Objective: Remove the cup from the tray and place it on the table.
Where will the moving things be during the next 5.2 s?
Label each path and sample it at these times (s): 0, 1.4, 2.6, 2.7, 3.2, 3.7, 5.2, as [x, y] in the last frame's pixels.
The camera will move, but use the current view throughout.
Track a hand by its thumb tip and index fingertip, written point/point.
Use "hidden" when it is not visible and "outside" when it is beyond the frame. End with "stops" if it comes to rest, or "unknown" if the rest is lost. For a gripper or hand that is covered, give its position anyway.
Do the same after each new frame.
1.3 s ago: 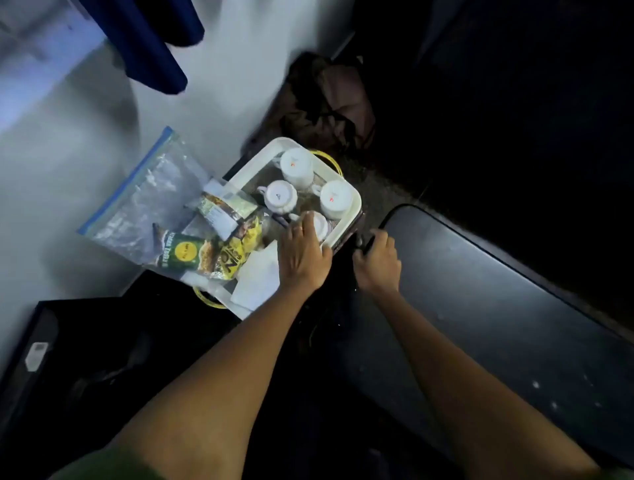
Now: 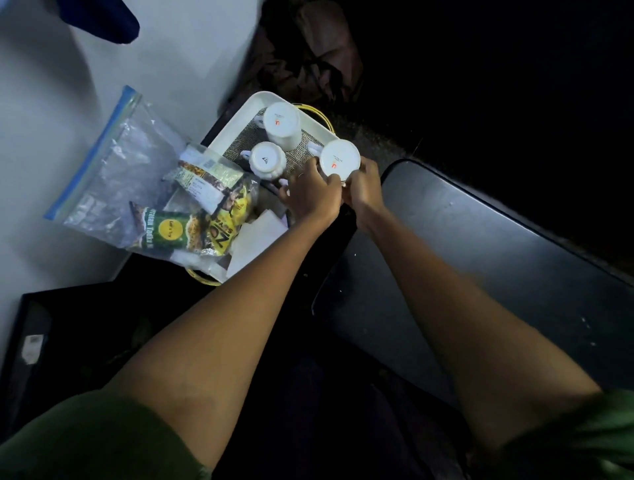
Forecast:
plain white mug: [340, 161] [513, 313] [466, 286] [464, 287] [469, 290] stops
plain white mug: [282, 125] [282, 125] [282, 125] [282, 125] [282, 125] [282, 125] [311, 127]
left hand: [328, 174]/[315, 162] [512, 306]/[490, 285] [444, 296]/[453, 260] [444, 296]/[452, 261] [447, 307]/[458, 258] [404, 243]/[405, 222] [293, 114]/[307, 144]
right hand: [347, 179]/[351, 160] [486, 318]/[498, 273] [444, 291]/[463, 269] [442, 292]/[462, 270] [440, 303]/[477, 267] [431, 258]/[437, 236] [326, 147]/[319, 123]

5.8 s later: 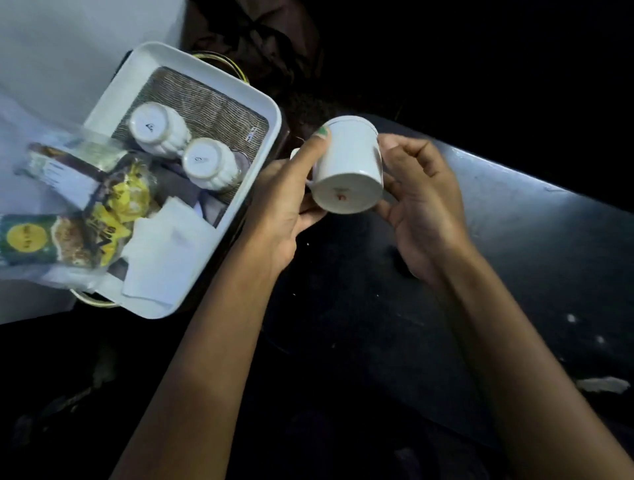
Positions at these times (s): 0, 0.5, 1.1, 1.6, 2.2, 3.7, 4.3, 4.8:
plain white mug: [348, 164] [445, 232] [530, 325] [518, 311] [522, 302] stops
fluted white teacup with patterned rim: [211, 164] [211, 164] [211, 164] [211, 164] [211, 164] [219, 161] [233, 163] [307, 212]
left hand: [328, 136]/[329, 154] [438, 234]/[422, 201] [521, 356]/[535, 298] [508, 330]/[525, 284] [507, 323]/[526, 269] [216, 187]/[206, 175] [213, 185]/[224, 173] [286, 205]/[288, 205]
right hand: [380, 143]/[381, 148] [484, 228]/[470, 187] [531, 362]/[528, 298] [520, 331]/[529, 287] [515, 331]/[534, 276] [221, 177]/[234, 140] [248, 176]/[240, 146] [317, 202]/[325, 197]

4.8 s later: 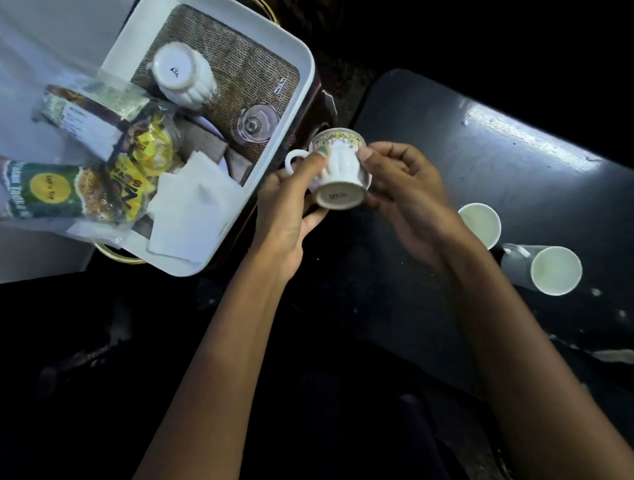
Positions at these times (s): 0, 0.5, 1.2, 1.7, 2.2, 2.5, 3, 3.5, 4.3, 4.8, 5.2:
fluted white teacup with patterned rim: [339, 169] [406, 250] [439, 293] stops
fluted white teacup with patterned rim: [183, 75] [183, 75] [183, 75] [183, 75] [183, 75] [183, 75] [183, 75] [194, 74] [332, 118] [461, 205] [567, 294]
left hand: [324, 158]/[325, 158] [403, 268]/[408, 219] [434, 309]/[449, 274] [428, 315]/[454, 267] [364, 221]/[365, 186] [254, 134]/[230, 103] [216, 106]/[208, 90] [218, 116]/[206, 99] [317, 109]/[326, 113] [439, 221]/[451, 182] [532, 316]/[551, 261]
right hand: [358, 155]/[365, 151] [413, 288]/[408, 224] [429, 309]/[451, 277] [426, 318]/[453, 272] [417, 231]/[407, 211] [298, 135]/[289, 121] [222, 95]/[218, 56] [225, 100]/[215, 67] [341, 136]/[362, 96] [483, 225]/[469, 173] [536, 325]/[577, 272]

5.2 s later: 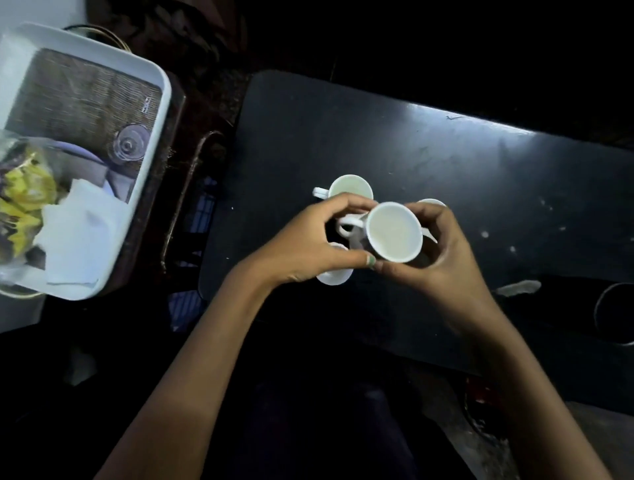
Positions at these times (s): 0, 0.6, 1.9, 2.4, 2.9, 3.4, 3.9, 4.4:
plain white mug: [350, 188] [350, 188] [350, 188] [356, 176] [362, 128] [363, 121] stops
plain white mug: [432, 205] [432, 205] [432, 205] [432, 205] [432, 205] [432, 205] [432, 205] [432, 188]
fluted white teacup with patterned rim: [390, 233] [410, 283] [415, 279] stops
left hand: [371, 260]/[379, 208] [388, 303]/[406, 254] [338, 231]/[321, 204] [341, 192]/[336, 174] [345, 146]/[340, 130] [347, 139]/[335, 135] [411, 235]/[410, 217] [416, 209]/[427, 188]
right hand: [369, 266]/[400, 212] [389, 300]/[422, 267] [351, 239]/[375, 202] [362, 201]/[379, 166] [367, 151]/[384, 117] [385, 135]/[412, 101] [450, 236]/[455, 214] [441, 213]/[449, 184]

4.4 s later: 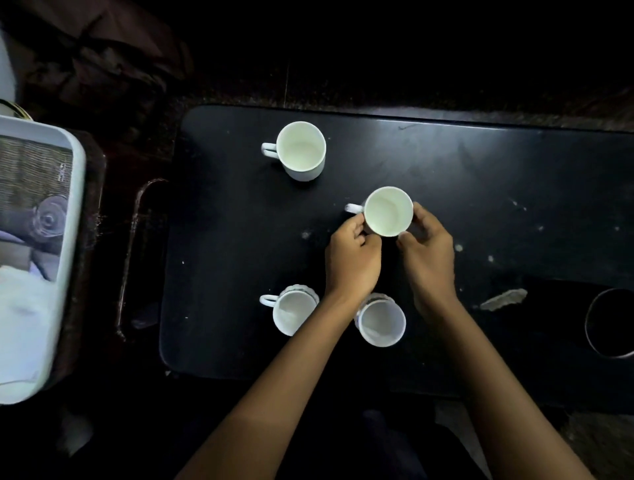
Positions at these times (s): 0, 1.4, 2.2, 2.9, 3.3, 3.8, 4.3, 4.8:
plain white mug: [387, 212] [384, 157] stops
fluted white teacup with patterned rim: [294, 310] [294, 310] [293, 295] [290, 221] stops
fluted white teacup with patterned rim: [380, 321] [380, 321] [380, 321] [380, 321] [380, 321] [380, 321] [377, 310] [368, 251]
left hand: [370, 242]/[381, 215] [286, 302]/[293, 276] [282, 323]/[272, 292] [283, 252]/[268, 219] [282, 251]/[256, 219] [342, 346]/[342, 319] [356, 344]/[358, 310] [355, 294]/[349, 255]
right hand: [401, 238]/[406, 204] [347, 303]/[337, 271] [311, 327]/[310, 283] [300, 252]/[310, 208] [305, 248]/[318, 205] [402, 326]/[405, 290] [390, 336]/[395, 299] [379, 282]/[389, 244]

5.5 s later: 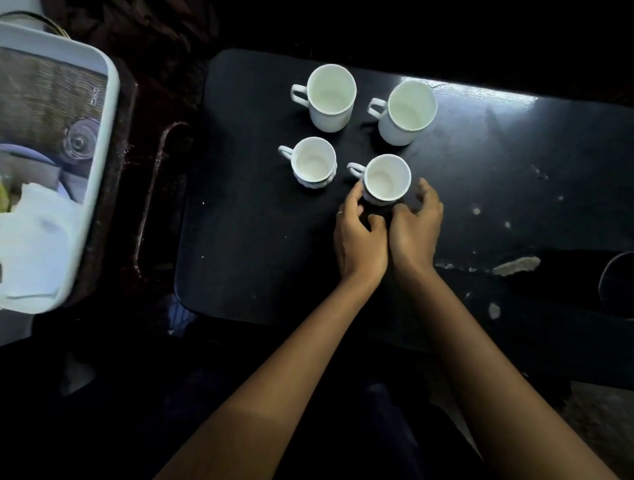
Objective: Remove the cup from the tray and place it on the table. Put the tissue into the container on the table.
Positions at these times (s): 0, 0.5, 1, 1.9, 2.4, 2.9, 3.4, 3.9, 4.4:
white paper tissues: [35, 241] [35, 241] [35, 241] [45, 237] [14, 232] [28, 209] [187, 225] [230, 219] [226, 213]
left hand: [373, 222]/[363, 183] [262, 262]/[249, 224] [48, 268]/[16, 253] [61, 278]/[35, 260] [50, 283]/[21, 261] [17, 279]/[55, 251] [111, 210]/[180, 197] [169, 197]/[226, 192] [173, 191]/[233, 183]
right hand: [402, 208]/[418, 179] [288, 234]/[276, 215] [43, 228]/[34, 213] [44, 234]/[61, 189] [10, 234]/[20, 220] [10, 217]/[39, 192] [177, 232]/[192, 201] [201, 169]/[210, 135] [200, 150]/[195, 142]

